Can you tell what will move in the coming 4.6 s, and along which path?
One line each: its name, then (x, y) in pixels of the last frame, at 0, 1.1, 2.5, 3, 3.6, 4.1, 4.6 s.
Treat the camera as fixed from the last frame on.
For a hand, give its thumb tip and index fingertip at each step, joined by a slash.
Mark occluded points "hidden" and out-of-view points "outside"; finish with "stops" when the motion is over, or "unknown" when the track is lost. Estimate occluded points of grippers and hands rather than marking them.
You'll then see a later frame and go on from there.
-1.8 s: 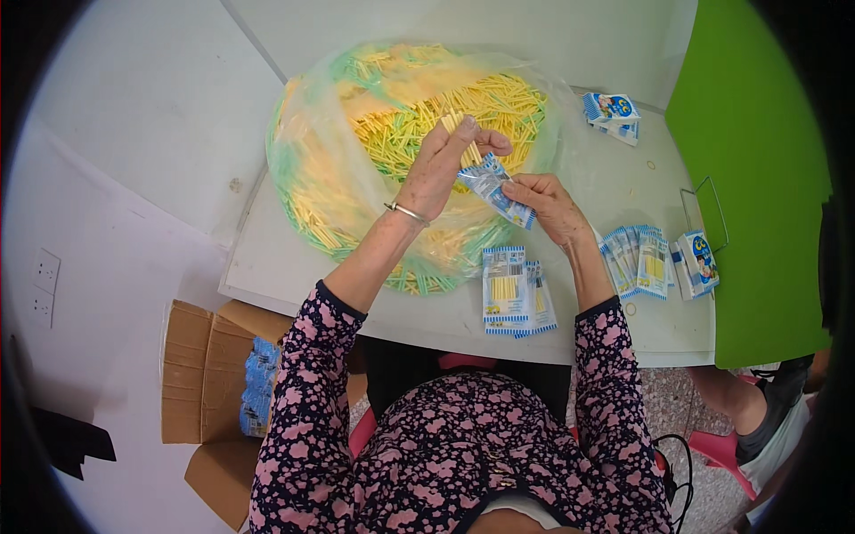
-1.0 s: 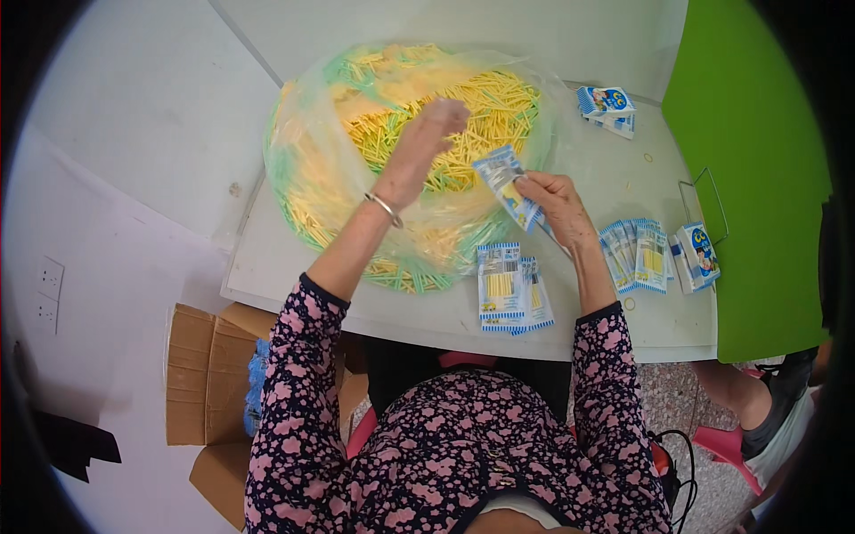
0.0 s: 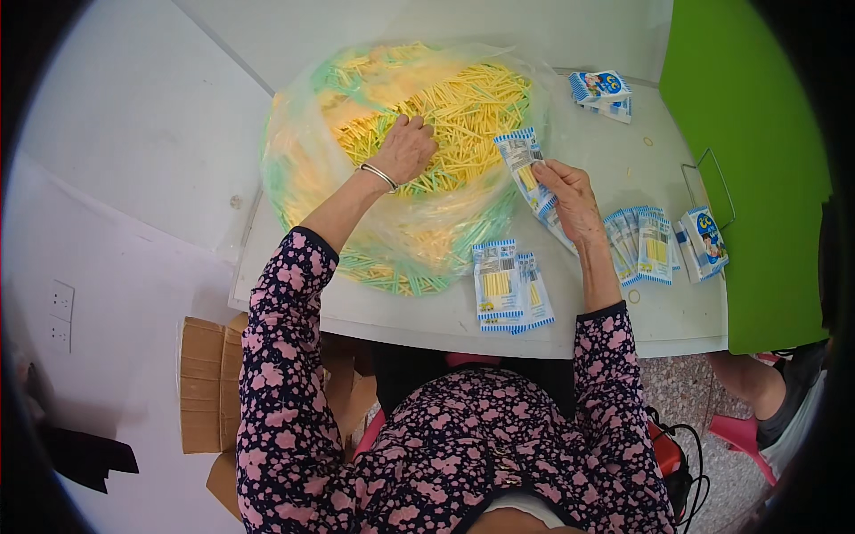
blue and white plastic packet: (526, 171) (517, 177) (491, 190) (499, 191) (489, 188) (494, 200) (492, 201)
left hand: (423, 156)/(421, 154) (421, 144)/(418, 143) (476, 139)/(484, 147) (489, 158)/(486, 145) (486, 170)/(484, 135) (498, 184)/(501, 145) (498, 191)/(500, 163)
right hand: (538, 169)/(528, 173) (529, 175)/(517, 178) (506, 187)/(504, 201) (511, 180)/(495, 174) (506, 189)/(492, 188) (491, 218)/(484, 212) (491, 218)/(484, 211)

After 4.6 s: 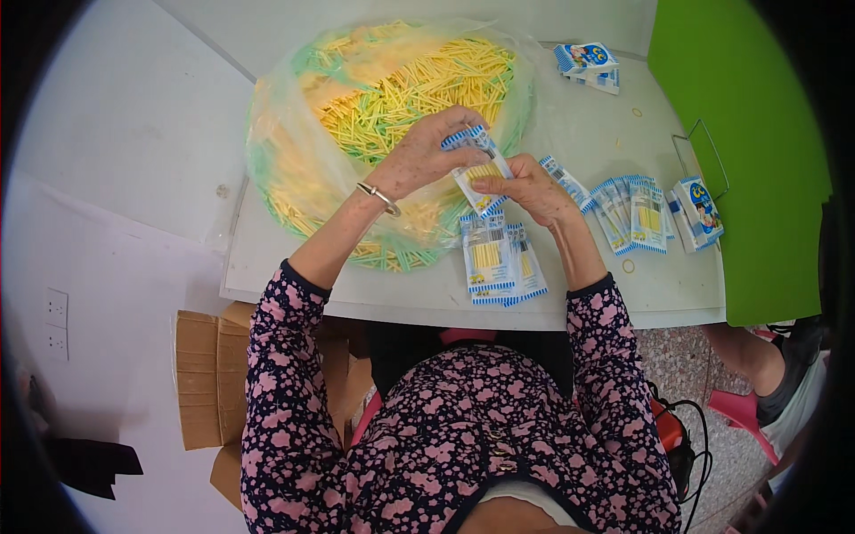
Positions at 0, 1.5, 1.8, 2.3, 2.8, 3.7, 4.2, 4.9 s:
blue and white plastic packet: (478, 171) (485, 242) stops
blue and white plastic packet: (566, 184) (513, 164) (508, 160) (486, 170) (504, 153) (510, 141) (456, 86) (443, 86)
left hand: (483, 161)/(485, 133) (497, 142)/(497, 146) (499, 154)/(498, 155) (472, 148)/(470, 144) (415, 134)/(411, 111) (392, 84)/(385, 91) (401, 74)/(414, 81) (407, 83)/(422, 92)
right hand: (478, 188)/(470, 182) (521, 169)/(524, 157) (519, 166)/(519, 165) (503, 175)/(505, 180) (519, 161)/(520, 172) (522, 151)/(513, 153) (458, 101)/(449, 101) (461, 93)/(453, 90)

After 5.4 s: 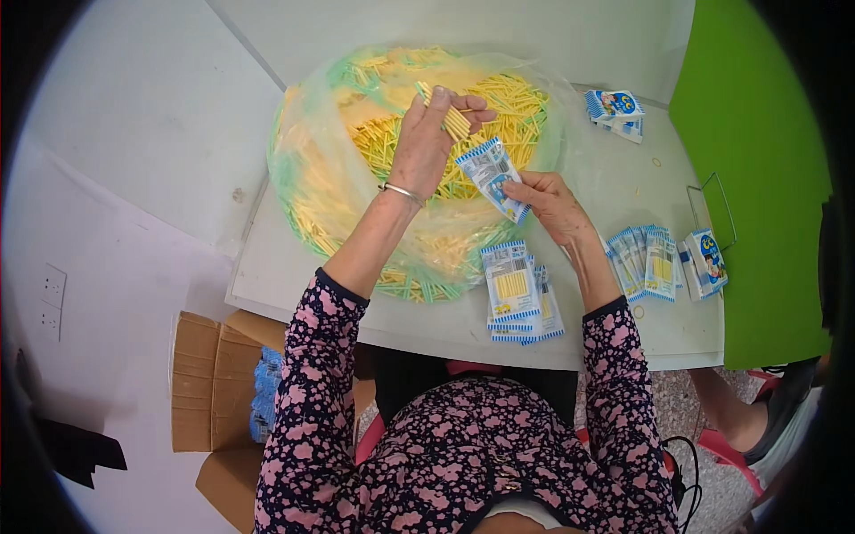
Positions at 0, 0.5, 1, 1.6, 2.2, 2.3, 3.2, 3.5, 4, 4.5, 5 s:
blue and white plastic packet: (496, 180) (500, 190) (502, 189) (492, 168) (528, 169) (533, 167) (515, 182) (506, 191) (502, 200) (499, 200) (508, 189)
bunch of yellow sticks: (446, 113) (464, 133) (485, 159) (495, 177) (529, 174) (535, 174) (518, 187) (511, 198) (506, 206) (504, 207) hidden
single yellow stick: hidden hidden hidden hidden hidden hidden hidden (461, 129) (480, 147) (495, 161) (500, 147)
left hand: (440, 87)/(461, 102) (476, 121)/(493, 132) (483, 152)/(488, 149) (491, 153)/(486, 133) (466, 134)/(468, 123) (441, 143)/(442, 135) (426, 151)/(429, 150) (438, 126)/(436, 124) (464, 144)/(460, 140) (486, 168)/(492, 162) (500, 140)/(508, 125)
right hand: (506, 187)/(497, 191) (510, 197)/(499, 198) (512, 193)/(501, 194) (505, 187)/(493, 176) (524, 186)/(515, 179) (528, 181)/(520, 174) (517, 192)/(508, 186) (512, 200)/(503, 198) (506, 210)/(499, 208) (504, 212)/(495, 209) (518, 194)/(503, 192)

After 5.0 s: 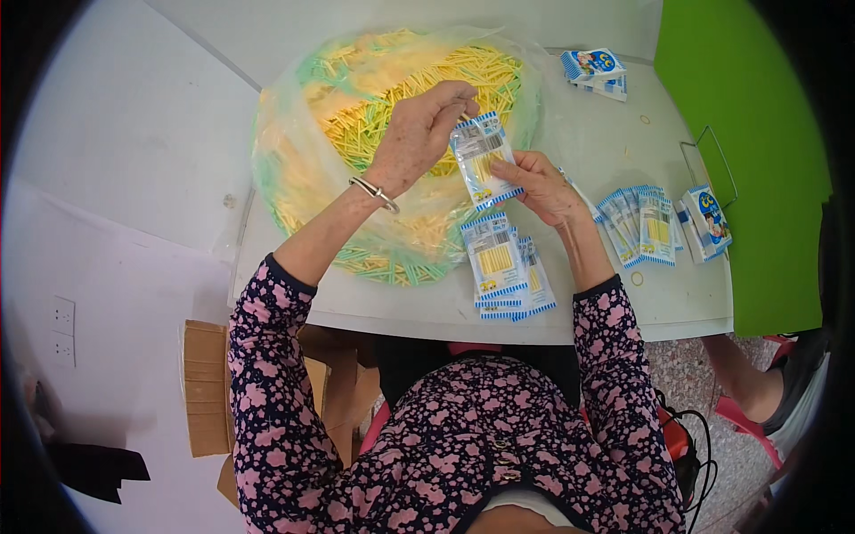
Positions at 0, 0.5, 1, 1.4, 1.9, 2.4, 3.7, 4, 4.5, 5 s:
blue and white plastic packet: (484, 160) (481, 163) (481, 167) (493, 168) (484, 171) (492, 251) stops
blue and white plastic packet: (585, 203) (585, 203) (585, 203) (585, 203) (585, 203) (559, 204) (508, 181) (527, 151) (540, 146) (532, 144)
left hand: (464, 112)/(473, 95) (445, 103)/(446, 90) (452, 120)/(453, 106) (471, 141)/(473, 130) (479, 162)/(477, 138) (480, 244)/(491, 205) (495, 163)/(491, 164) (449, 101)/(440, 97) (458, 102)/(450, 90) (450, 104)/(442, 99)
right hand: (494, 165)/(479, 164) (498, 155)/(478, 166) (493, 159)/(474, 170) (503, 148)/(481, 155) (491, 190)/(483, 183) (563, 202)/(578, 186) (518, 175)/(517, 179) (541, 149)/(538, 160) (549, 147)/(544, 158) (547, 147)/(546, 162)

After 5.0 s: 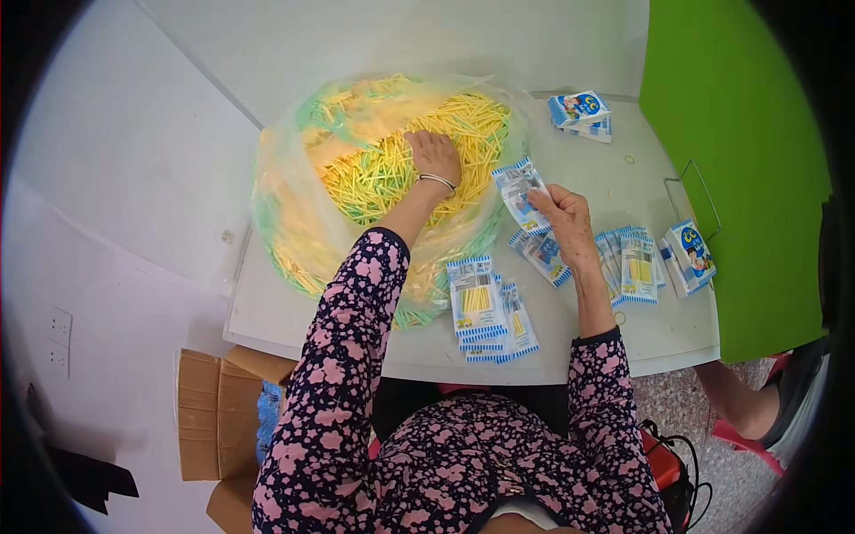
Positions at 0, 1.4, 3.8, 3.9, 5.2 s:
blue and white plastic packet: (524, 196) (537, 195) (474, 222) (475, 222) (482, 230)
bunch of yellow sticks: hidden hidden (432, 159) (433, 160) (438, 181)
left hand: (452, 154)/(445, 149) (451, 150)/(439, 146) (431, 138)/(455, 152) (433, 139)/(457, 153) (442, 168)/(473, 178)
right hand: (539, 198)/(538, 212) (544, 196)/(539, 203) (486, 221)/(477, 226) (488, 220)/(479, 226) (495, 229)/(485, 233)

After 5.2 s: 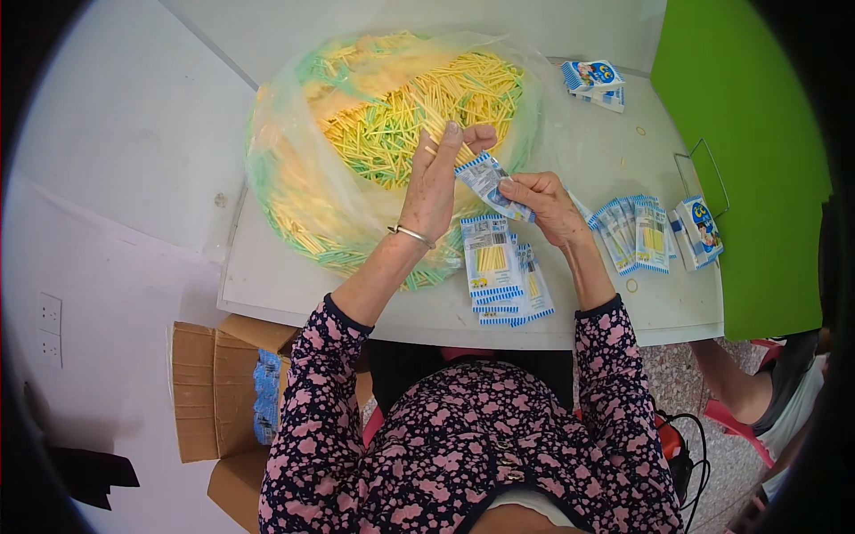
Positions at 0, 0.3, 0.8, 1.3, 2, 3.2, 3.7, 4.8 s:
blue and white plastic packet: (494, 188) (491, 197) (488, 198) (488, 197) (482, 201) (489, 208) (483, 205) (445, 147)
bunch of yellow sticks: (445, 135) (447, 137) (439, 143) (439, 145) (426, 152) (431, 159) (431, 165) (451, 155)
left hand: (451, 121)/(483, 133) (460, 122)/(487, 137) (450, 132)/(483, 144) (451, 135)/(487, 147) (431, 131)/(457, 135) (441, 149)/(463, 152) (437, 156)/(450, 148) (441, 122)/(441, 106)
right hand: (505, 187)/(492, 191) (496, 193)/(486, 199) (495, 192)/(487, 197) (496, 189)/(492, 192) (496, 193)/(487, 195) (500, 200)/(489, 198) (498, 203)/(488, 200) (456, 155)/(446, 151)

